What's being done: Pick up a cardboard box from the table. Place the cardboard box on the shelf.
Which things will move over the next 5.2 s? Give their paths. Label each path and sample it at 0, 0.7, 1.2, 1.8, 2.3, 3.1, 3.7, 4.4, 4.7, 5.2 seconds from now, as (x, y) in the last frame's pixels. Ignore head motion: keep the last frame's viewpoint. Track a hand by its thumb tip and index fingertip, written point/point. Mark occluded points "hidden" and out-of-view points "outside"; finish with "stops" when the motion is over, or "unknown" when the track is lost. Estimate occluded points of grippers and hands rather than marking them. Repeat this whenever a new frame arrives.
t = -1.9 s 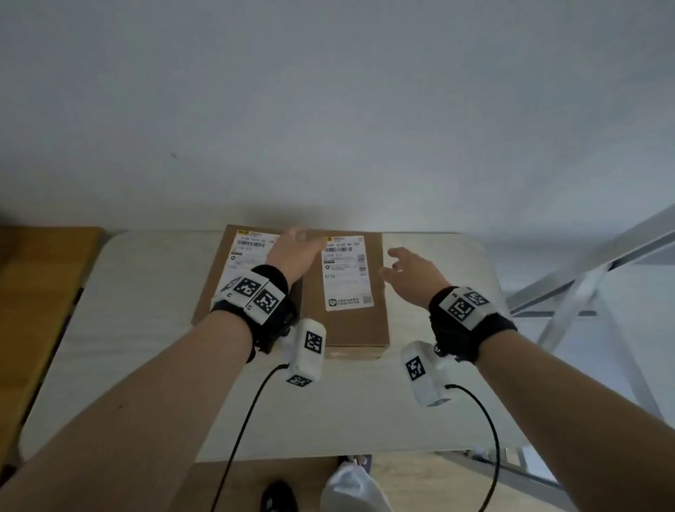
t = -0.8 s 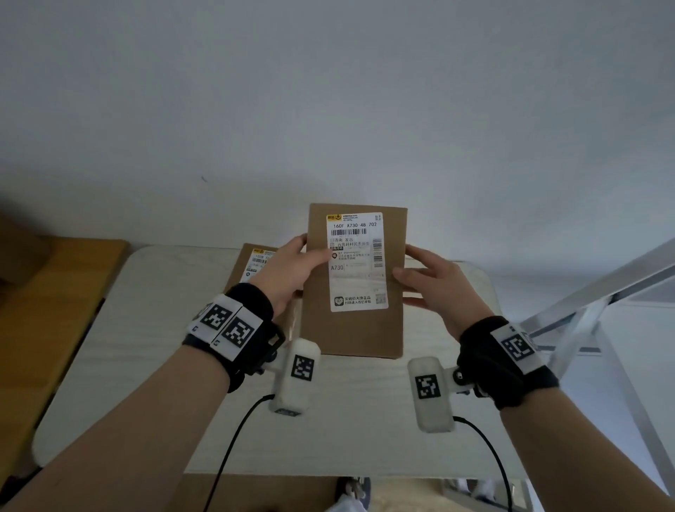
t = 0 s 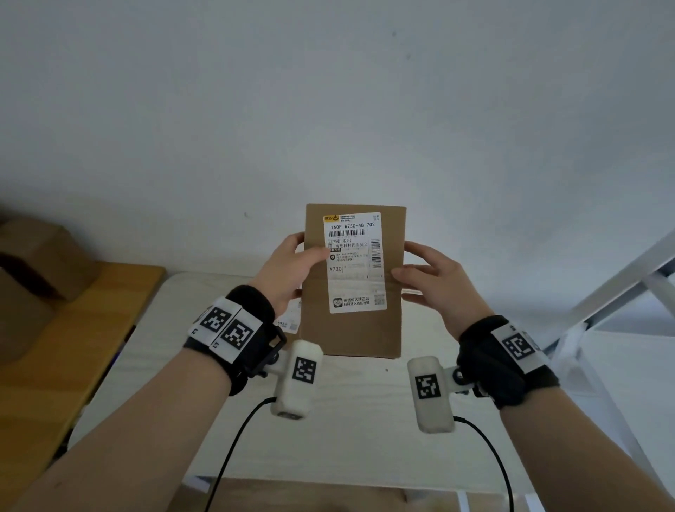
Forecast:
wide cardboard box with shipping label: (353, 281) (345, 268) (346, 261) (445, 323) outside hidden hidden hidden hidden hidden
left hand: (327, 249)/(321, 235) (313, 252)/(309, 222) (308, 242)/(306, 211) (398, 275)/(398, 245) outside unknown
right hand: (393, 271)/(395, 243) (387, 275)/(390, 227) (388, 264)/(389, 219) (509, 328)/(505, 288) outside unknown

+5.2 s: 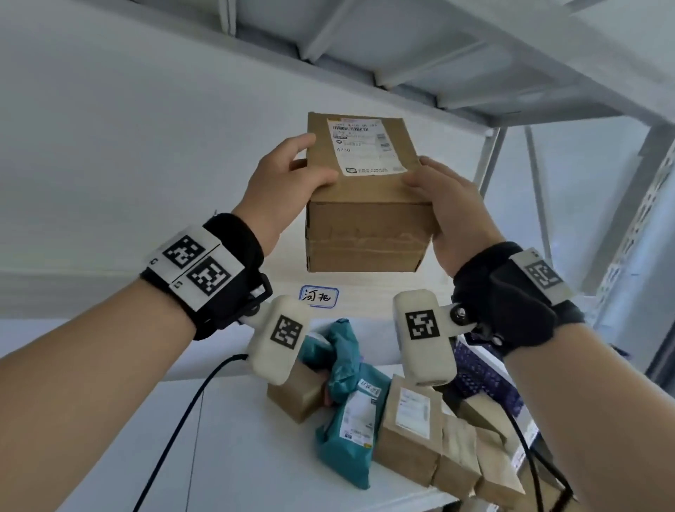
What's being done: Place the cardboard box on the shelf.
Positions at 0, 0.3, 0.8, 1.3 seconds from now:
wide cardboard box with shipping label: (366, 193) (336, 232) (328, 228) (327, 226)
left hand: (339, 170)/(321, 135) (324, 179)/(322, 187) (307, 174)/(304, 187) (304, 175)/(306, 187)
right hand: (407, 177)/(393, 162) (360, 189)/(366, 175) (344, 189)/(339, 197) (344, 188)/(339, 190)

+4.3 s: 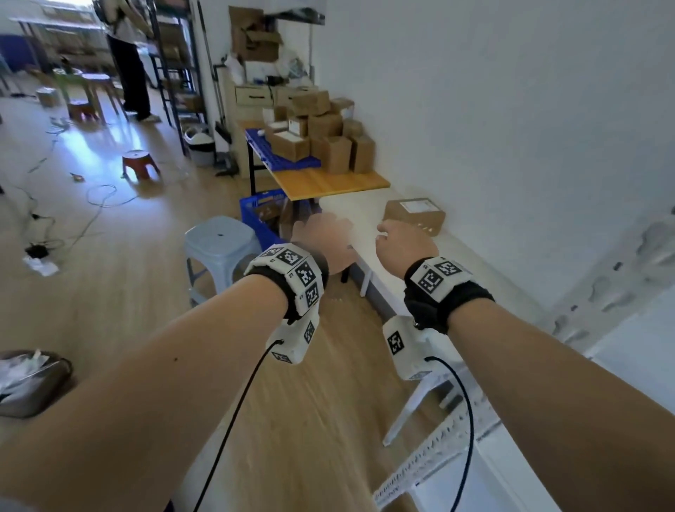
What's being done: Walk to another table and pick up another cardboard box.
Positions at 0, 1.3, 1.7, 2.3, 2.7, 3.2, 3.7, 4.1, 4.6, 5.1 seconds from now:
narrower cardboard box with shipping label: (415, 216) (415, 216) (415, 216) (412, 217) (413, 218) (417, 200) (429, 171) (431, 161) stops
left hand: (354, 250)/(349, 226) (390, 165)/(394, 161) (404, 173)/(408, 172) (411, 199)/(407, 206) (412, 199)/(408, 210) (418, 184)/(416, 194) (431, 149)/(429, 160) (433, 140)/(431, 151) stops
right hand: (383, 235)/(380, 232) (426, 179)/(423, 189) (432, 195)/(434, 202) (428, 212)/(424, 225) (429, 212)/(423, 225) (435, 196)/(434, 200) (449, 166)/(449, 169) (452, 154)/(452, 158) stops

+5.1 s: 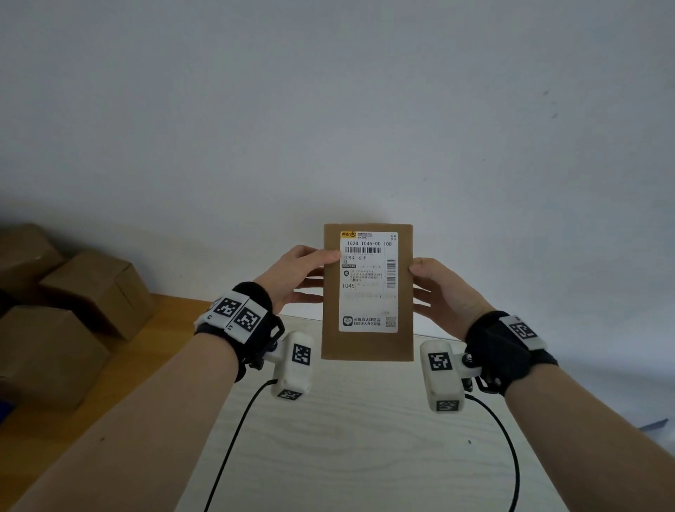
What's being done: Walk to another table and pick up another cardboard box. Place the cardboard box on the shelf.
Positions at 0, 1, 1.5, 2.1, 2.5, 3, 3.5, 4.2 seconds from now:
narrower cardboard box with shipping label: (368, 291) (521, 370) outside hidden hidden hidden hidden hidden
left hand: (340, 253)/(330, 258) (486, 329)/(473, 323) outside unknown
right hand: (407, 267)/(405, 267) (590, 376)/(560, 361) outside unknown

